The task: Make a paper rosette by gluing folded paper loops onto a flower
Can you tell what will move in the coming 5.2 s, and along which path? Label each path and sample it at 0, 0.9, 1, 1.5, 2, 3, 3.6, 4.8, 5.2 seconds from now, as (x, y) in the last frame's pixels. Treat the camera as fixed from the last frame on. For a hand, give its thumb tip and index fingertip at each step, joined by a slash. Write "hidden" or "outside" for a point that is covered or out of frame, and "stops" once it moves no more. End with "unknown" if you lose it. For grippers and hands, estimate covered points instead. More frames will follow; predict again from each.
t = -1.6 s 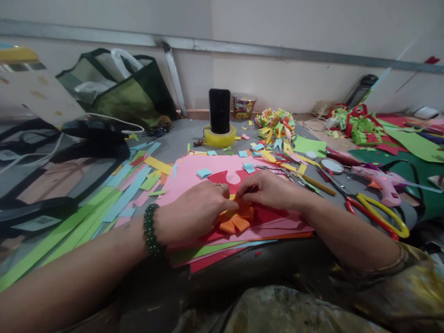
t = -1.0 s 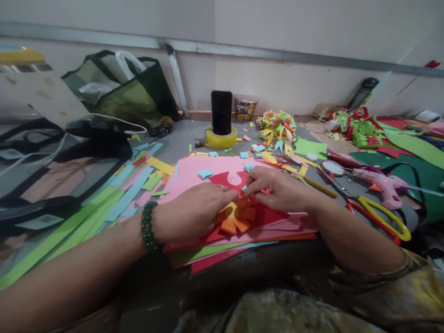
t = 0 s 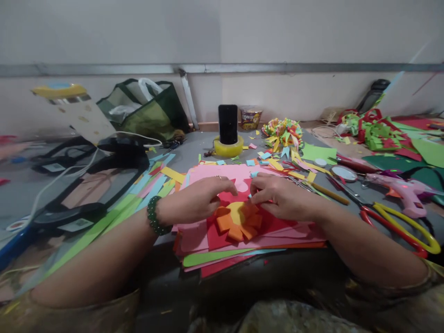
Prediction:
orange paper flower with yellow center: (239, 217) (239, 220) (238, 221) (238, 219) (234, 197) (214, 155) (240, 175) hidden (235, 160)
folded light blue paper loop: (255, 175) (255, 175) (255, 175) (255, 175) (256, 204) (247, 203) stops
left hand: (214, 199)/(235, 200) (222, 213)/(233, 222) (223, 212)/(233, 221) (231, 198)/(227, 201) (243, 191)/(231, 192) (216, 158)/(207, 155) (242, 179)/(234, 172) unknown
right hand: (259, 199)/(248, 211) (256, 210)/(254, 225) (256, 209)/(255, 223) (248, 209)/(243, 198) (248, 177)/(248, 173) (269, 142)/(267, 154) (240, 178)/(234, 160) (284, 132)/(283, 130) (248, 198)/(245, 180)

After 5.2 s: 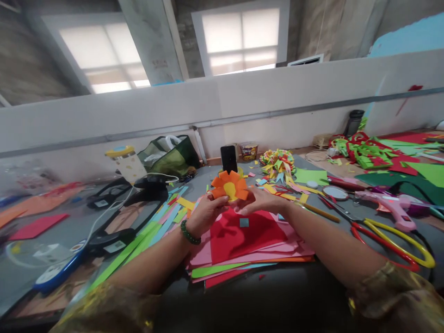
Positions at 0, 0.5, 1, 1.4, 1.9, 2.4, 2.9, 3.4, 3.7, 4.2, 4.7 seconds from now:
orange paper flower with yellow center: (230, 188) (211, 180) (234, 192) (226, 194) (225, 190) (218, 187) (232, 194) (213, 183) (215, 186) (233, 205) (237, 208)
folded light blue paper loop: (244, 222) (244, 222) (244, 222) (244, 222) (244, 222) (244, 222) (244, 222) (244, 222) (248, 217) (254, 211) (254, 211)
left hand: (234, 197)/(227, 193) (220, 189)/(212, 187) (230, 191)/(229, 192) (231, 197)/(228, 192) (229, 195)/(225, 191) (222, 191)/(219, 186) (236, 201)/(234, 196) (217, 187)/(213, 181) (219, 190)/(216, 179) (233, 210)/(231, 188) (226, 192)/(221, 186)
right hand: (239, 215)/(238, 202) (272, 152)/(276, 165) (240, 197)/(237, 181) (238, 192)/(237, 183) (229, 213)/(237, 215) (246, 175)/(251, 179) (229, 208)/(228, 198) (240, 206)/(240, 204) (251, 218)/(244, 213) (240, 203)/(235, 187) (244, 208)/(234, 194)

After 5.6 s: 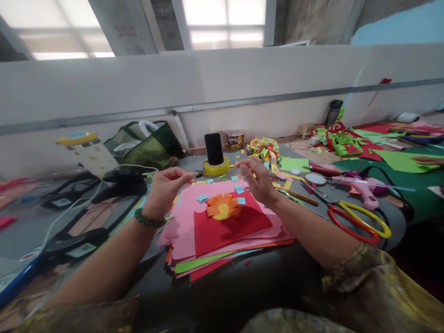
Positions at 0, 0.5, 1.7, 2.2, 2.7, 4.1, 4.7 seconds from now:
orange paper flower with yellow center: (223, 207) (223, 207) (222, 208) (220, 206) (213, 195) (220, 212) (225, 214)
left hand: (196, 174)/(188, 180) (188, 175)/(182, 165) (215, 204)/(212, 201) (219, 203)/(216, 200) (212, 195)/(214, 193) (219, 201)/(220, 198) (218, 227)/(224, 232)
right hand: (240, 166)/(235, 171) (247, 157)/(249, 154) (222, 191)/(237, 198) (229, 199)/(224, 192) (223, 185)/(225, 178) (234, 206)/(221, 193) (242, 160)/(244, 178)

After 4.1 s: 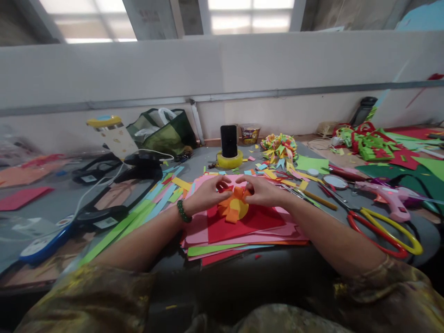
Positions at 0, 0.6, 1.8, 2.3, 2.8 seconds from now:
orange paper flower with yellow center: (234, 203) (242, 207) (250, 202) stops
left hand: (232, 193)/(232, 190) (230, 218)/(235, 224) (264, 235)/(291, 217) (237, 169)/(235, 166) (326, 206)/(319, 201)
right hand: (246, 200)/(234, 185) (259, 154)/(259, 173) (265, 259)/(270, 265) outside/(434, 220) (317, 183)/(308, 199)

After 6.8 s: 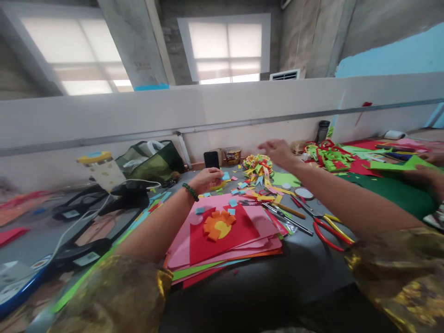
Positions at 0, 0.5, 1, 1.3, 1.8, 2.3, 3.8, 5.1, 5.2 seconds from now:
left hand: (231, 176)/(224, 173) (224, 188)/(219, 183) (340, 259)/(317, 295) (276, 246)/(276, 271) (240, 240)/(274, 230) (231, 245)/(270, 243) (267, 254)/(273, 280) (224, 245)/(220, 246) (228, 247)/(221, 247)
right hand: (253, 151)/(249, 158) (428, 65)/(405, 97) (314, 185)/(292, 192) (301, 315)/outside (269, 266)/(269, 239) (303, 237)/(297, 240) (270, 284)/(269, 271) outside (338, 307)/(342, 317)

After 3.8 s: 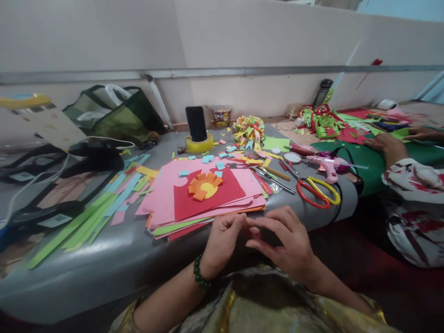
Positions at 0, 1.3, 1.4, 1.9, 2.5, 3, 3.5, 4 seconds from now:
yellow paper strips: (255, 162) (255, 162) (255, 162) (255, 162) (255, 162) (255, 162) (248, 160) (253, 139)
left hand: (253, 211)/(255, 232) (209, 205)/(205, 206) (214, 206)/(206, 207) (229, 219)/(213, 204) (228, 223)/(213, 204) (228, 227)/(218, 206) (226, 223)/(218, 206) (227, 223)/(219, 206)
right hand: (253, 235)/(253, 225) (319, 262)/(316, 260) (304, 247)/(304, 252) (231, 190)/(234, 194) (321, 261)/(316, 256) (270, 172)/(264, 174) (251, 162)/(254, 166) (252, 147)/(252, 148)

